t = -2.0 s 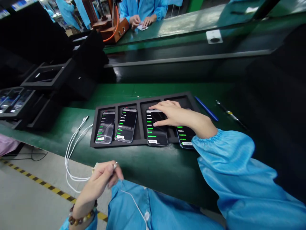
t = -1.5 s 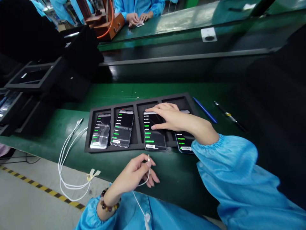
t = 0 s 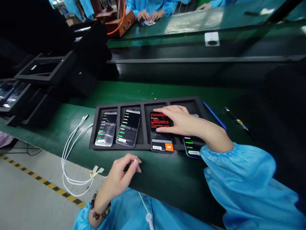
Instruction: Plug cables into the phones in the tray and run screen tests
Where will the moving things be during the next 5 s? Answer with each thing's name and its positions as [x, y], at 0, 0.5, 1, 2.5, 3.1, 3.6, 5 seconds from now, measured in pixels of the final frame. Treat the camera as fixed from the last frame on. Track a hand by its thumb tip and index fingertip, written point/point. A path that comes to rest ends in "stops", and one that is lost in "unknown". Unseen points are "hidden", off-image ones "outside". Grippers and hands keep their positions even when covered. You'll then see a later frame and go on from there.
thin white earphone cable: [141, 195] [148, 185] [150, 184] [147, 200] [156, 190] [128, 186] [146, 197]
left hand: [136, 161]/[138, 166] [162, 155]/[161, 160] [162, 156]/[160, 163] [163, 153]/[160, 160] [170, 158]/[169, 160] [120, 147]/[125, 147] [162, 154]/[160, 160]
right hand: [156, 129]/[153, 112] [152, 127]/[152, 111] [153, 125]/[153, 111] [150, 130]/[150, 110] [157, 126]/[154, 110] [147, 125]/[142, 117] [155, 116]/[152, 110]

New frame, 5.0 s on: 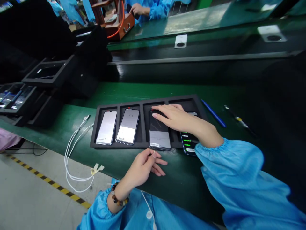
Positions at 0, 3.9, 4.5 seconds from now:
black foam tray of phones: [13, 98] outside outside
bundle of white charging cables: [68, 160] [68, 160] [83, 187]
left hand: [159, 151]/[158, 158] [43, 118]/[35, 114] [84, 142]/[85, 143]

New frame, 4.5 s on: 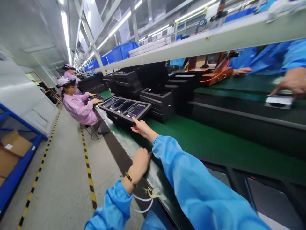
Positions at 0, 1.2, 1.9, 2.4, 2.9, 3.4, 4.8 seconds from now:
black foam tray of phones: [124, 109] [177, 164] [174, 164] [171, 162] [171, 164] [167, 161] [154, 155]
bundle of white charging cables: [142, 198] [131, 210] [138, 193] [139, 191] [174, 220] [163, 204] [165, 215]
black smartphone: hidden [190, 146] [190, 146] [190, 146] [190, 146] [190, 146] [189, 159]
left hand: [148, 155]/[147, 156] [122, 165]/[124, 161] [148, 164]/[153, 156] [134, 178]/[138, 178] [195, 210]/[197, 212] [178, 182]/[180, 186] [185, 183]/[184, 192]
right hand: [133, 118]/[134, 121] [244, 163]/[242, 164] [185, 154]/[180, 146] [193, 158]/[189, 153] [206, 143]/[208, 143] [220, 140]/[224, 144] [184, 135]/[187, 143]

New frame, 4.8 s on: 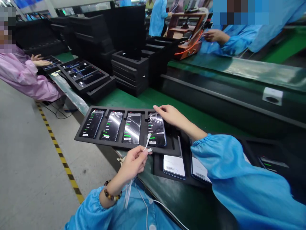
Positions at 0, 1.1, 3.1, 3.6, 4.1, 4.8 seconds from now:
bundle of white charging cables: [131, 179] [141, 181] [148, 180] [148, 181] stops
left hand: [150, 151]/[149, 156] [153, 157]/[152, 163] [158, 153]/[155, 159] [157, 155]/[154, 160] stops

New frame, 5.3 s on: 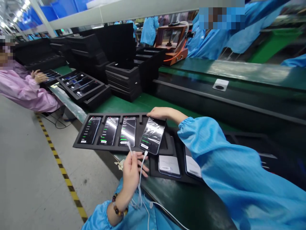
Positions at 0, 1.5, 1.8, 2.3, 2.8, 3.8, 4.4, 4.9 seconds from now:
bundle of white charging cables: [139, 185] [117, 187] [119, 186] [120, 185] [119, 184] [123, 190] [126, 190] [127, 189]
black smartphone: [153, 135] [144, 136] [142, 135] stops
black smartphone: [128, 131] [128, 131] [128, 131] [128, 131] [129, 135] [126, 142] [126, 142] [129, 139]
left hand: [138, 151]/[142, 154] [115, 146]/[123, 151] [114, 145]/[122, 150] [109, 147]/[119, 144] [115, 148]/[125, 153] [117, 160]/[126, 164] [121, 159]/[129, 168] [123, 155]/[129, 164]
right hand: [146, 116]/[150, 121] [154, 161]/[153, 134] [163, 150]/[163, 128] [129, 143]/[123, 141] [128, 135]/[123, 138] [118, 147]/[120, 137] [114, 143]/[122, 138] [120, 119]/[131, 123]

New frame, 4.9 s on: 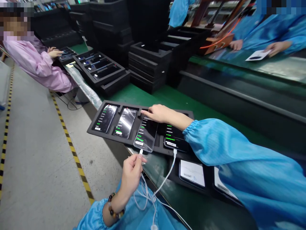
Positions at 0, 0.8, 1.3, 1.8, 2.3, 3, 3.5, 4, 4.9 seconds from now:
bundle of white charging cables: [145, 190] [138, 186] [140, 190] [137, 190] [138, 188] [134, 189] [133, 188] stops
black smartphone: [125, 123] [125, 123] [125, 123] [125, 123] [125, 123] [124, 124] [121, 127] [120, 135] [123, 132]
left hand: [143, 154]/[145, 162] [121, 152]/[132, 159] [160, 206]/[157, 193] [154, 184]/[158, 179] [163, 203]/[159, 184] [103, 145]/[109, 145] [110, 143]/[114, 146] [116, 147]/[118, 152] [117, 146]/[121, 151]
right hand: [139, 112]/[150, 117] [136, 124]/[142, 122] [143, 133]/[148, 131] [149, 136]/[155, 136] [152, 142]/[158, 142] [133, 121]/[130, 116] [124, 126]/[118, 127] [132, 135]/[117, 133] [119, 132]/[120, 115]

